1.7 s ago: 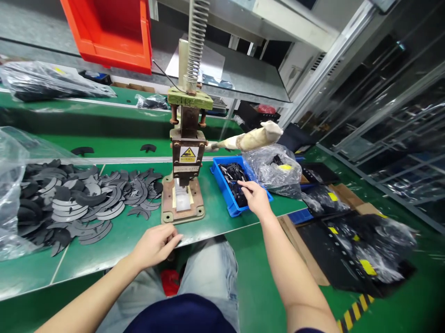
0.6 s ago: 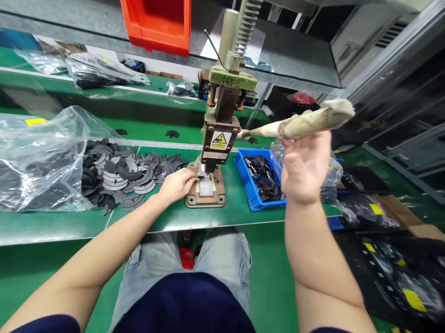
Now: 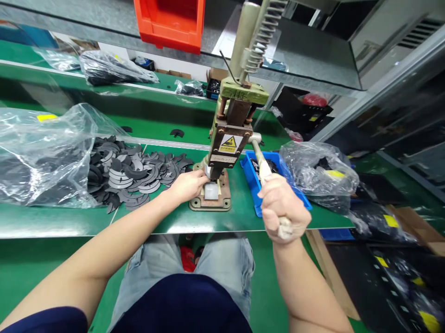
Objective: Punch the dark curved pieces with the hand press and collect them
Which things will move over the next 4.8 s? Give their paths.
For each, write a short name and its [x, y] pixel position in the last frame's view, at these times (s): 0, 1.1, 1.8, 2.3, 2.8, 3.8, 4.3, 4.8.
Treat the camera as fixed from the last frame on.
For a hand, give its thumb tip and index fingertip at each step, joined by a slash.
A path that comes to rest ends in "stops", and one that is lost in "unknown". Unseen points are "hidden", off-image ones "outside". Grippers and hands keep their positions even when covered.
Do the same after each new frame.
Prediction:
dark curved piece: hidden hidden [177, 197] [190, 179] [206, 180] stops
dark curved piece: hidden hidden hidden hidden hidden [178, 189] [179, 210] [174, 213]
right hand: [262, 209]/[268, 219] [257, 209]/[259, 218] stops

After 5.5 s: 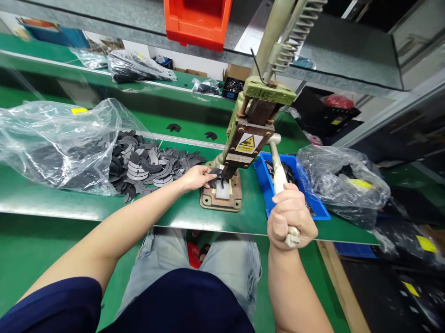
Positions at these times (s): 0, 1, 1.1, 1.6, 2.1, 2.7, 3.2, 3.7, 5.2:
tape-wrapped press lever: [280, 179] [357, 137] stops
thin black strip: [225, 181] [220, 184] [220, 194] [226, 214] [221, 212] [226, 221] hidden hidden hidden
dark curved piece: [222, 182] [219, 182] [217, 192] [225, 215] [221, 206] [224, 214] [263, 176] hidden hidden
dark curved piece: [215, 174] [209, 180] [205, 190] [211, 214] [216, 219] [220, 229] [262, 180] hidden hidden
left hand: [218, 177]/[213, 178] [216, 180]/[204, 183] [214, 190]/[200, 193] [224, 211]/[210, 213] [221, 209]/[206, 213] [228, 218]/[219, 216] [209, 219]/[201, 225] [209, 224]/[201, 228] [212, 227]/[210, 217]
right hand: [274, 213]/[278, 224] [296, 169]/[316, 154] [242, 195]/[246, 186] [218, 212]/[219, 212] [221, 219]/[218, 216] [230, 225]/[226, 223] [267, 173]/[268, 175] unknown

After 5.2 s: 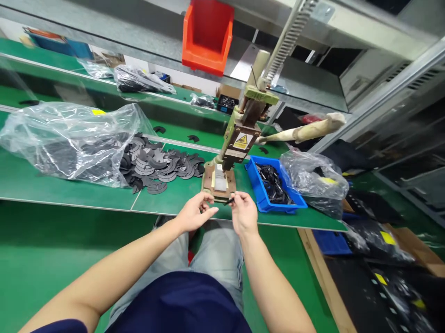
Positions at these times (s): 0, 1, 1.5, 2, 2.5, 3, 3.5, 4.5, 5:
tape-wrapped press lever: [302, 133] [302, 133] [307, 134] [279, 162] [272, 165] [267, 167] stops
thin black strip: [222, 201] [218, 203] [220, 176] stops
dark curved piece: hidden hidden hidden hidden hidden hidden hidden [184, 183] [209, 172]
left hand: [215, 209]/[213, 202] [217, 207]/[218, 202] [214, 174]/[217, 174] [215, 176]/[220, 178] [207, 165]/[210, 165] [200, 166]/[199, 159] [196, 166]/[196, 166] [181, 184]/[183, 183] [210, 170]/[204, 176]
right hand: [236, 195]/[235, 194] [225, 197]/[224, 198] [315, 141]/[313, 128] [275, 173]/[276, 180] unknown

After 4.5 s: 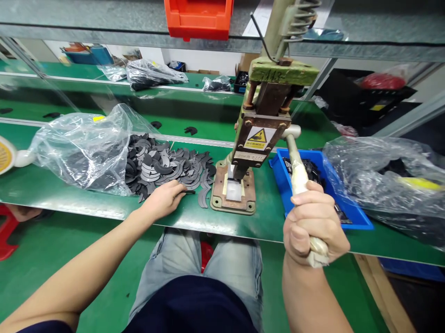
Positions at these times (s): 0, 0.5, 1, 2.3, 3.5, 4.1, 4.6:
tape-wrapped press lever: [300, 183] [301, 182] [301, 184] [304, 185] [299, 182] [299, 181] [364, 171]
dark curved piece: [189, 191] [216, 179] [229, 178] [231, 184] [233, 181] stops
dark curved piece: [202, 197] [202, 197] [202, 197] [202, 197] [219, 175] [225, 175] [224, 177]
left hand: [184, 193]/[188, 191] [217, 178]/[211, 183] [238, 178]/[228, 178] [239, 180]/[235, 179] [223, 178]/[218, 180] [229, 178]/[221, 178] [231, 178]/[223, 179]
right hand: [290, 221]/[293, 230] [295, 225]/[293, 232] [295, 228]/[292, 232] [296, 230]/[293, 233] [296, 223]/[296, 231] [302, 224]/[298, 232] [376, 187]/[390, 159]

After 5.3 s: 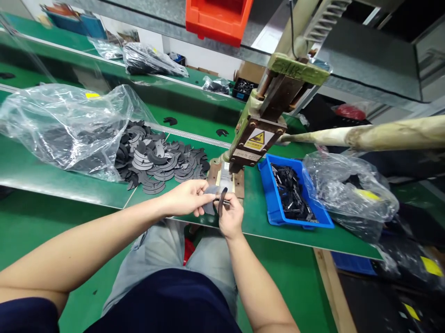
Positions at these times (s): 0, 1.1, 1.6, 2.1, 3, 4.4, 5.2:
tape-wrapped press lever: [358, 137] [358, 137] [358, 137] [358, 137] [358, 137] [358, 137] [344, 167]
dark curved piece: [210, 199] [233, 209] hidden hidden hidden hidden hidden
thin black strip: hidden hidden hidden hidden [286, 201] [230, 213] [226, 178]
left hand: [222, 198]/[207, 198] [225, 201]/[218, 196] [217, 221]/[208, 224] [214, 224]/[206, 227] [214, 226]/[207, 227] [236, 217]/[224, 214] [223, 177]/[226, 180]
right hand: [216, 200]/[216, 200] [229, 209]/[226, 206] unknown

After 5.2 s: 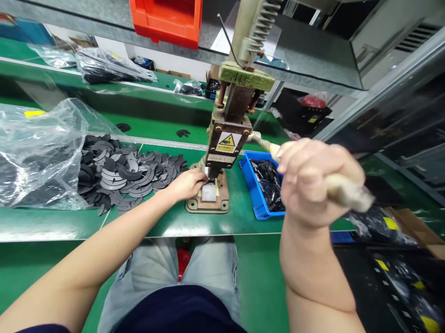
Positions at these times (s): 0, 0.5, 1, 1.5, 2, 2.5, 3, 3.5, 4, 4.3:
tape-wrapped press lever: [299, 165] [262, 178] stops
dark curved piece: hidden hidden [183, 177] [184, 172] [201, 175] [203, 177] [207, 180] stops
left hand: [204, 181]/[207, 184] [177, 178]/[180, 174] [176, 186]/[180, 182] [188, 180]/[177, 177] [208, 176]/[197, 177] [211, 179]/[203, 179] [196, 171]/[196, 170] [182, 187]/[181, 176] [176, 182]/[182, 176] [175, 185]/[180, 178]
right hand: [304, 169]/[299, 184] [255, 211]/[259, 220] stops

